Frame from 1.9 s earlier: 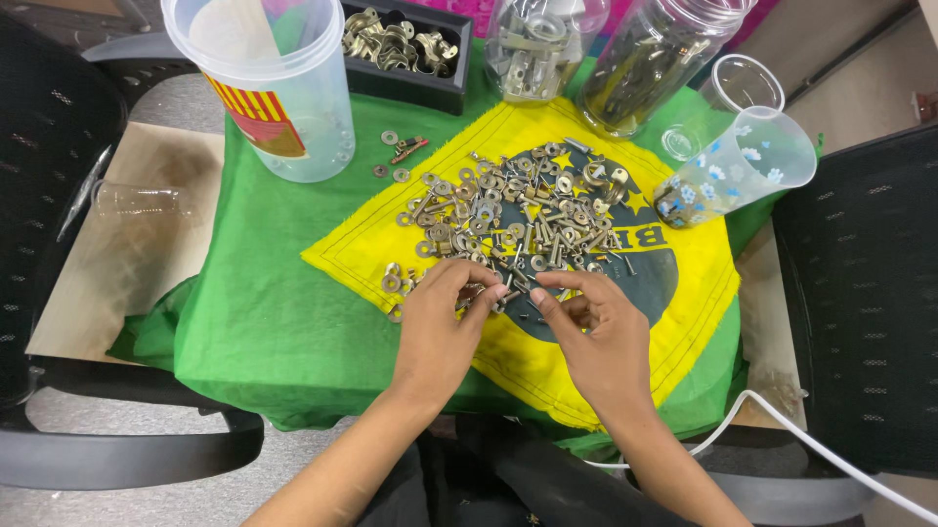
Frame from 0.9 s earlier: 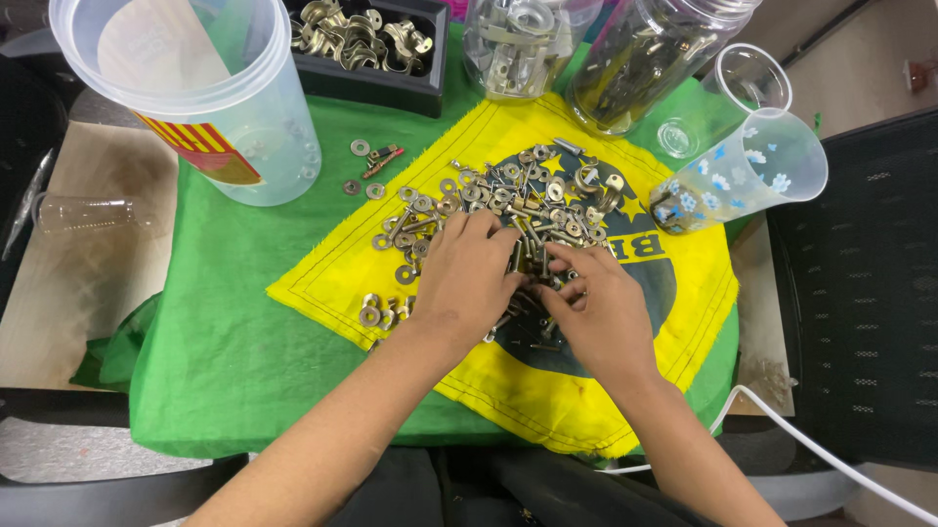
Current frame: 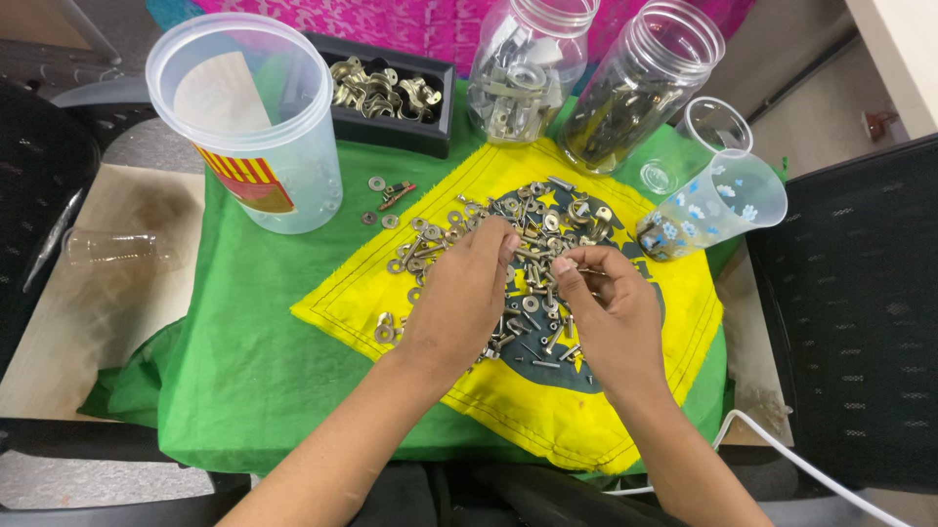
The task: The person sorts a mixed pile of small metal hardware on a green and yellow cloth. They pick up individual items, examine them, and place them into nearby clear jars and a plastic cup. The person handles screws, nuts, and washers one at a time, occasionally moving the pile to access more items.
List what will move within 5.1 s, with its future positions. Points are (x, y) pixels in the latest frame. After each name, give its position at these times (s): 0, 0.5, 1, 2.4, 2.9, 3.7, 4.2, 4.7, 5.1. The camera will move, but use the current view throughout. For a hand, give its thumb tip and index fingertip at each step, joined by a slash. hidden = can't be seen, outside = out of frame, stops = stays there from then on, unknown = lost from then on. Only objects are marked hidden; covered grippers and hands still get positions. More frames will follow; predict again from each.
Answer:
metal bolt with round head: (586, 271) (528, 250) (532, 268) (524, 268) (519, 269) (535, 252) (548, 247) (554, 264) (530, 267)
metal bolt with round head: (525, 255) (488, 243) (478, 251) (470, 247) (456, 251) (455, 221) (468, 229) (482, 230) (464, 248)
left hand: (510, 244)/(506, 243) (479, 229)/(488, 230) (472, 220)/(485, 231) (498, 254)/(470, 243) (494, 252)/(474, 251) (459, 230)/(471, 193) (467, 222)/(493, 221) (485, 231)/(496, 222) (486, 253)/(489, 225)
right hand: (560, 268)/(560, 265) (550, 262)/(539, 245) (516, 292)/(522, 242) (506, 278)/(521, 262) (507, 277)/(521, 260) (536, 257)/(530, 222) (536, 250)/(539, 245) (566, 247)/(536, 234) (552, 256)/(538, 239)

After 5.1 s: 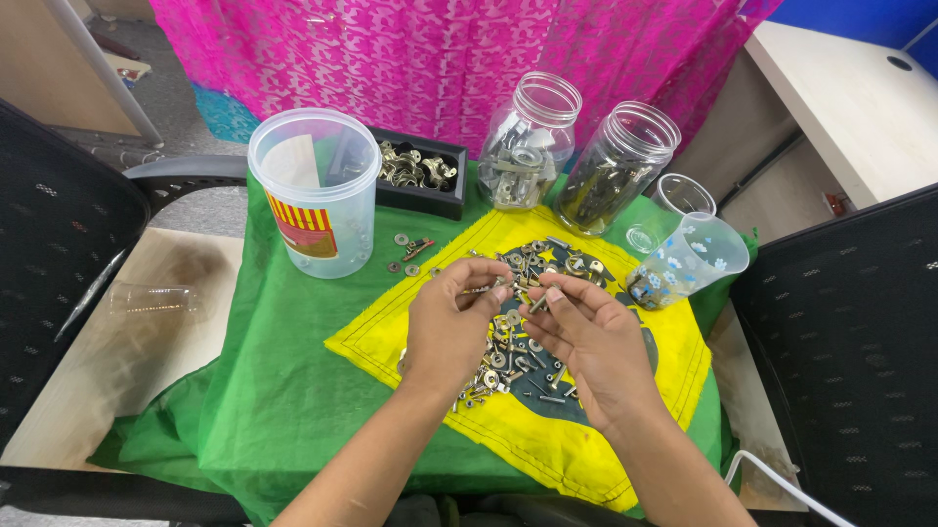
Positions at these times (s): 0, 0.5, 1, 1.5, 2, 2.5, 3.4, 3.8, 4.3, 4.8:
metal bolt with round head: (538, 303) (547, 298) (551, 306) (587, 317) (674, 267) (740, 246) hidden hidden hidden hidden
metal bolt with round head: (484, 288) (484, 301) (506, 302) (573, 302) (657, 263) (712, 230) hidden hidden hidden hidden
left hand: (502, 291)/(503, 270) (509, 305)/(491, 295) (520, 282)/(521, 282) (569, 308)/(570, 304) (659, 271)/(668, 253) (713, 230)/(722, 223) (693, 245)/(701, 236) (644, 267)/(650, 255) (507, 336)/(518, 326) (455, 332)/(463, 314)
right hand: (556, 293)/(544, 281) (539, 309)/(545, 298) (568, 295)/(558, 283) (601, 302)/(584, 292) (673, 281)/(675, 259) (722, 241)/(729, 229) (704, 261)/(712, 241) (673, 276)/(680, 259) (549, 350)/(547, 336) (514, 344)/(513, 329)

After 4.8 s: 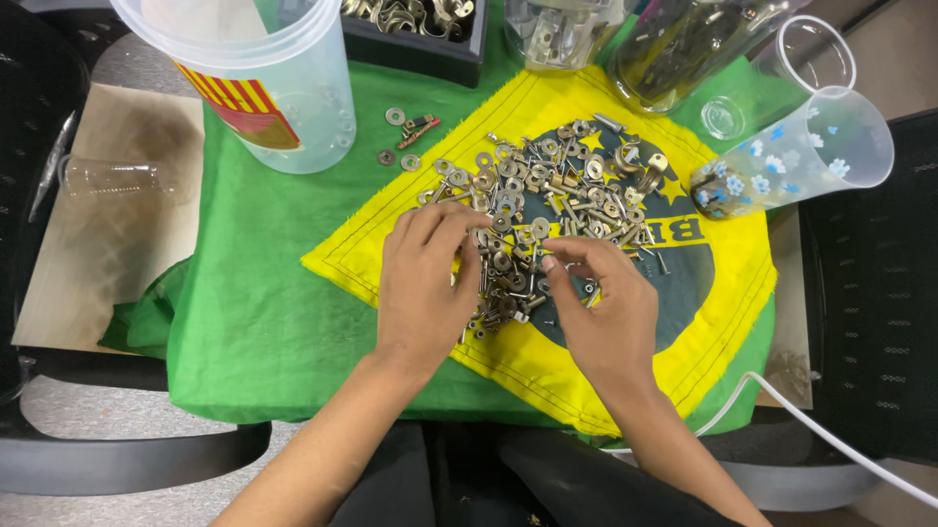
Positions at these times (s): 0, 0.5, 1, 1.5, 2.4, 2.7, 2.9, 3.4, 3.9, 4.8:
brass-toned metal bolt: hidden (593, 227) (609, 251) (601, 239) (596, 246) (591, 238) (592, 218) (572, 209) (562, 226) (552, 218)
silver metal bolt: hidden hidden hidden hidden (535, 222) (547, 207) (537, 202) (495, 211) (527, 206) (525, 216)
left hand: (471, 246)/(483, 222) (550, 224)/(554, 205) (554, 228)/(572, 218) (556, 226)/(570, 219) (565, 218)/(565, 205) (563, 223)/(549, 198) (541, 213)/(544, 194) (479, 186)/(500, 203) (505, 199)/(513, 204) (524, 199)/(534, 204)
right hand: (550, 262)/(551, 242) (590, 240)/(602, 216) (583, 247)/(587, 221) (578, 244)/(581, 232) (623, 227)/(579, 217) (623, 226)/(594, 222) (592, 239)/(581, 199) (558, 222)/(534, 199) (578, 215)/(538, 176) (575, 208)/(595, 247)

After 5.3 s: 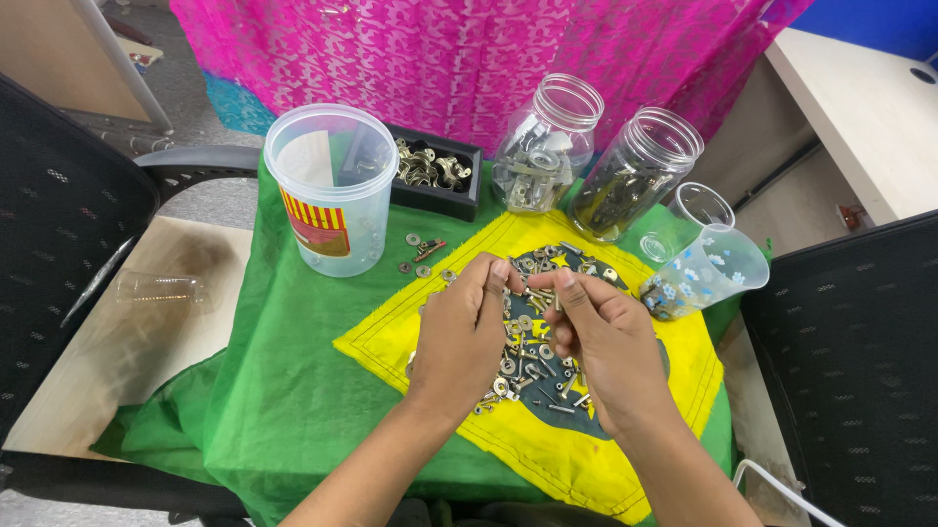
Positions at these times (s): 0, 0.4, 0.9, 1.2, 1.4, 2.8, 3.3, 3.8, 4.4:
brass-toned metal bolt: (558, 297) (550, 294) (561, 299) (565, 302) (568, 307) (675, 282) (770, 261) (748, 258) hidden
silver metal bolt: (511, 285) (504, 282) (519, 289) (545, 292) (555, 301) (669, 276) (743, 240) (740, 246) hidden
left hand: (503, 266)/(511, 289) (533, 284)/(506, 294) (537, 302)/(538, 284) (540, 295)/(547, 281) (548, 283)/(555, 280) (666, 281)/(658, 270) (749, 250)/(746, 233) (739, 252)/(741, 241) (670, 288)/(670, 273)
right hand: (566, 279)/(534, 287) (563, 288)/(554, 289) (575, 297)/(567, 287) (575, 313)/(564, 294) (583, 314)/(570, 294) (681, 292)/(687, 286) (768, 258)/(784, 257) (746, 262)/(760, 262) (753, 327)/(747, 315)

